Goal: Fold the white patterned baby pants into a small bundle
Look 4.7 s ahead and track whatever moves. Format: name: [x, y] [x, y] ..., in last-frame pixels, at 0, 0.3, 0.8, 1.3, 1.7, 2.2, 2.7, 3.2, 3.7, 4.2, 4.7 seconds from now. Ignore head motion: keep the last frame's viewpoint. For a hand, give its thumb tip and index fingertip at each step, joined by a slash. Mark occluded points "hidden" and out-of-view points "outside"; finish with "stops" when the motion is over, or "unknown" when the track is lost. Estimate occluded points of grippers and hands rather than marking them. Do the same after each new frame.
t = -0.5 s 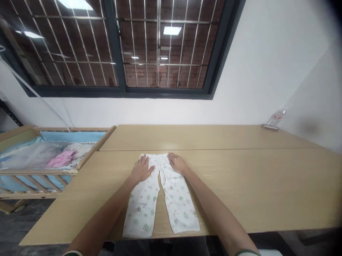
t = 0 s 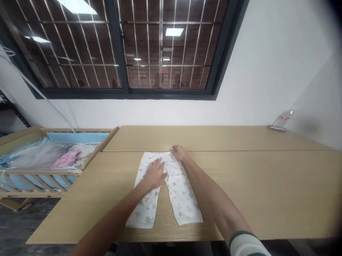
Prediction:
white patterned baby pants: [165, 183] [160, 182] [161, 182] [154, 185] [146, 188] [144, 191] [142, 187] stops
left hand: [167, 172]/[165, 165] [212, 227]/[201, 221] [203, 221]/[199, 218] [175, 206]/[174, 223] [139, 218]/[134, 237] [123, 222]/[121, 236] [135, 232]/[133, 216] [138, 241]/[138, 224] [139, 241]/[139, 222] [137, 240]/[138, 221] [131, 234]/[133, 221]
right hand: [173, 151]/[172, 150] [174, 153]/[174, 152] [173, 154]/[174, 155] [164, 146]/[167, 146] [148, 151]/[149, 149] [144, 154]/[144, 152] [125, 192]/[120, 180] [127, 216]/[119, 202] [141, 167]/[137, 160] [144, 161]/[141, 154] [148, 228]/[140, 222]

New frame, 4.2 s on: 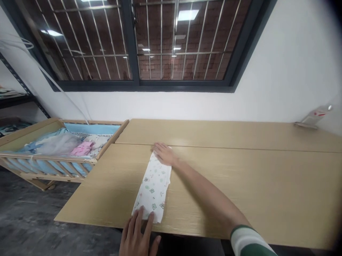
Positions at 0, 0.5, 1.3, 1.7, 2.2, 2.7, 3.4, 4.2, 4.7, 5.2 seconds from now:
white patterned baby pants: [155, 182] [157, 181] [165, 190] [164, 176] [164, 170] [163, 169] [163, 169] [163, 169] [167, 166] [168, 163]
left hand: [151, 231]/[151, 213] [146, 225]/[148, 213] [148, 230]/[155, 226] [154, 161]/[154, 163] [156, 152]/[156, 151] [171, 196]/[165, 184] [169, 196]/[166, 181] [152, 183]/[156, 183] [159, 172]/[156, 172] [160, 158]/[158, 159]
right hand: [156, 155]/[153, 148] [163, 222]/[155, 215] [183, 231]/[175, 226] [172, 165]/[170, 159] [170, 155]/[168, 154] [154, 182]/[146, 170] [157, 163]/[153, 155] [169, 191]/[166, 173] [176, 168]/[173, 167] [177, 160]/[179, 152]

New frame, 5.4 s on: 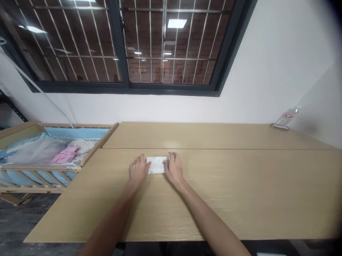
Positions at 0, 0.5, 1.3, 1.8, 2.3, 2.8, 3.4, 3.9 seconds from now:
left hand: [149, 161]/[145, 157] [161, 167]/[159, 157] [157, 175]/[156, 161] [152, 163]/[151, 158] [156, 172]/[155, 164] [162, 177]/[159, 171] [173, 187]/[163, 176] [168, 182]/[163, 175]
right hand: [167, 161]/[168, 152] [155, 170]/[154, 158] [163, 176]/[162, 159] [168, 159]/[171, 152] [163, 157]/[168, 154] [164, 159]/[161, 152] [158, 170]/[152, 162] [162, 154]/[162, 148]

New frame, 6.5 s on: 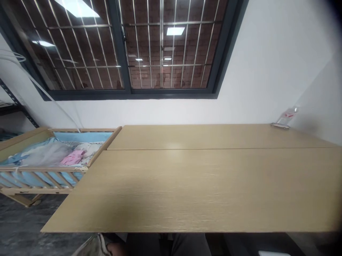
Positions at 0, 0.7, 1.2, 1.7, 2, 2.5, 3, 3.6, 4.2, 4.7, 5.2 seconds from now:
white patterned baby pants: hidden [75, 245] [159, 191] [166, 195] [165, 195] [162, 180] [163, 178] [161, 178] [154, 178] [147, 183] [145, 184]

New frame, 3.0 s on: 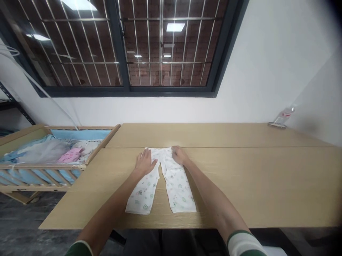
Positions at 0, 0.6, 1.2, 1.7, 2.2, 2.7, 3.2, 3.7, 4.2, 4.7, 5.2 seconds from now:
white patterned baby pants: [161, 176] [160, 176] [153, 176] [146, 180] [144, 182] [144, 180] [144, 180] [144, 180] [144, 179] [152, 188] [155, 173]
left hand: [156, 158]/[152, 152] [200, 208]/[194, 207] [169, 193]/[164, 206] [132, 199]/[128, 214] [123, 208]/[122, 219] [144, 226]/[141, 212] [146, 226]/[146, 208] [143, 224]/[146, 207] [134, 221]/[139, 212] [136, 230]/[146, 225] [148, 158]/[151, 158]
right hand: [174, 152]/[171, 148] [171, 148]/[172, 149] [164, 142]/[168, 140] [148, 144]/[150, 142] [144, 146]/[144, 146] [121, 213]/[112, 200] [140, 169]/[138, 161] [145, 155]/[142, 150] [146, 220]/[144, 214] [165, 227]/[152, 224] [162, 159]/[161, 157]

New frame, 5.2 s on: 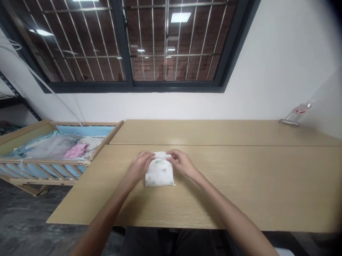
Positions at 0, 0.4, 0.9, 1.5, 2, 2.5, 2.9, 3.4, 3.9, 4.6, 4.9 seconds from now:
white patterned baby pants: [160, 171] [161, 168] [157, 167] [157, 167] [157, 167] [158, 166] [159, 161] [159, 157] stops
left hand: [153, 156]/[155, 156] [155, 150]/[156, 151] [171, 191]/[165, 178] [166, 193]/[163, 181] [164, 193]/[163, 180] [147, 180]/[151, 179] [152, 167]/[152, 169] [152, 155]/[150, 158] [163, 160]/[161, 149] [161, 165]/[156, 152] [156, 164]/[157, 155]
right hand: [167, 157]/[166, 154] [165, 152]/[163, 153] [152, 163]/[147, 156] [150, 175]/[143, 168] [152, 159]/[148, 151] [163, 180]/[160, 167] [166, 167]/[163, 165] [168, 154]/[169, 147] [157, 162]/[155, 151] [162, 163]/[165, 150] [168, 163]/[164, 151]

